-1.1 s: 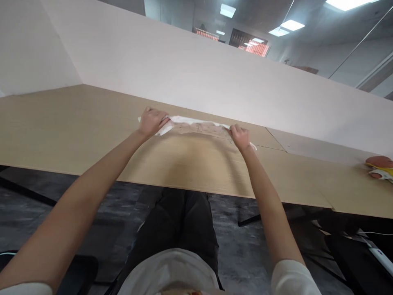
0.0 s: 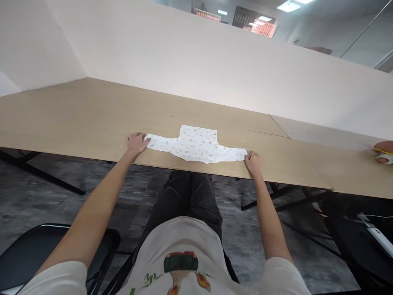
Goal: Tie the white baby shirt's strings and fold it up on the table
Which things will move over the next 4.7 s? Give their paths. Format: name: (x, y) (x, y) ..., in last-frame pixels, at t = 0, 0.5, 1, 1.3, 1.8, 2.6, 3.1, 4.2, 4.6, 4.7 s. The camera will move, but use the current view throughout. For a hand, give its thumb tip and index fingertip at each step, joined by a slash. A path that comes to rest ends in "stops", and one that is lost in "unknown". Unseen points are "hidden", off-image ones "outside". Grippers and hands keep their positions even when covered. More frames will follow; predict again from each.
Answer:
left hand: (149, 138)/(146, 137) (148, 138)/(146, 138) (148, 139)/(147, 137) (148, 139)/(146, 138) (148, 139)/(146, 138) (147, 139)/(146, 139) (188, 126)/(188, 125) (178, 153)/(182, 154) (183, 131)/(183, 131) (182, 133)/(183, 133)
right hand: (248, 155)/(248, 152) (249, 154)/(248, 153) (249, 154)/(249, 153) (249, 154)/(249, 153) (232, 131)/(232, 129) (179, 166)/(179, 164) (188, 211)/(185, 212) (223, 161)/(217, 160) (223, 139)/(221, 137) (220, 141)/(219, 140)

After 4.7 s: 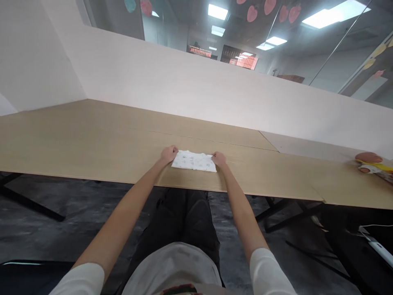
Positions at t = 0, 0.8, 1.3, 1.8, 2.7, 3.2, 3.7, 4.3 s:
white patterned baby shirt: (194, 161) (195, 163) (195, 163) (195, 163) (191, 146) (183, 172) (184, 172) (193, 167)
left hand: (177, 150)/(178, 150) (179, 154)/(180, 154) (179, 155)/(180, 154) (179, 155)/(180, 154) (166, 121)/(164, 122) (172, 147)/(170, 147) (154, 152)/(151, 151) (158, 145)/(158, 146)
right hand: (215, 156)/(213, 155) (213, 158)/(213, 158) (214, 158)/(213, 158) (214, 159)/(214, 159) (226, 135)/(228, 137) (217, 162)/(220, 160) (230, 161)/(231, 160) (234, 154)/(230, 150)

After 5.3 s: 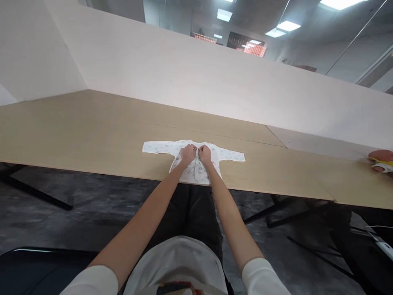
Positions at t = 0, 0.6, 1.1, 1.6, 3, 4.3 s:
left hand: (194, 149)/(196, 150) (197, 147)/(197, 148) (197, 150)/(199, 149) (197, 157)/(198, 156) (196, 155)/(200, 156) (197, 163)/(198, 164)
right hand: (200, 150)/(198, 150) (202, 149)/(198, 146) (200, 148)/(199, 147) (204, 149)/(201, 146) (203, 154)/(203, 150) (202, 165)/(201, 158)

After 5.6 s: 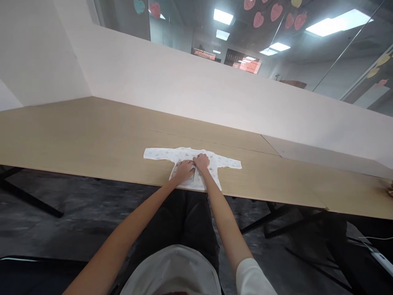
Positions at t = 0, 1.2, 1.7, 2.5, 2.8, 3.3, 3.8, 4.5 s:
left hand: (193, 169)/(195, 166) (196, 155)/(198, 155) (195, 154)/(197, 153) (193, 156)/(196, 155) (191, 160)/(194, 160) (195, 163)/(198, 162) stops

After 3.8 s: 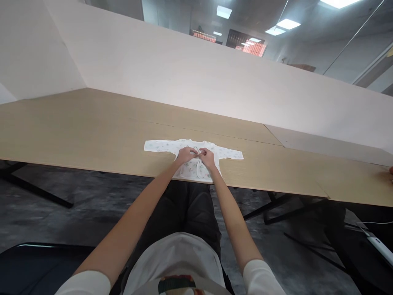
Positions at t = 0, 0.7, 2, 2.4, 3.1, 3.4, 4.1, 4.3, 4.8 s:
left hand: (197, 156)/(198, 154) (196, 153)/(198, 153) (191, 159)/(195, 160) (197, 164)/(199, 164) (198, 162)/(198, 161) (198, 162)/(197, 161) (197, 163)/(198, 163) stops
right hand: (200, 155)/(198, 151) (201, 152)/(198, 150) (197, 158)/(196, 155) (202, 163)/(200, 157) (202, 162)/(200, 157) (200, 163)/(198, 158) (201, 164)/(200, 159) (203, 163)/(201, 159) (200, 164)/(197, 162)

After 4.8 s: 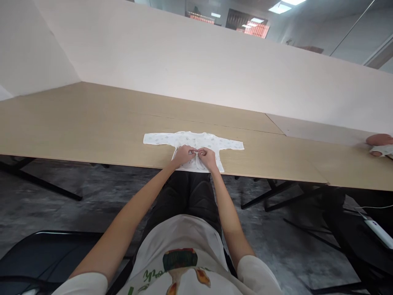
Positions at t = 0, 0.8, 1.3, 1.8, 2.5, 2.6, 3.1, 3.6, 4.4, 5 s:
white patterned baby shirt: (196, 152) (196, 152) (199, 124) (198, 147) (198, 147) (199, 147) (197, 147) (198, 147) (200, 146) (200, 143)
left hand: (194, 154)/(197, 152) (177, 137)/(176, 133) (167, 100)/(161, 101) (158, 145)/(161, 143) (148, 142)/(147, 140) (149, 143)/(148, 141) (149, 144)/(146, 142) (174, 129)/(173, 132) (175, 156)/(180, 157) (178, 129)/(178, 128)
right hand: (200, 154)/(196, 152) (218, 139)/(216, 138) (235, 111)/(237, 112) (231, 152)/(228, 154) (249, 157)/(248, 155) (247, 156)/(246, 153) (206, 140)/(201, 133) (170, 214)/(165, 209) (224, 164)/(218, 160) (228, 138)/(226, 137)

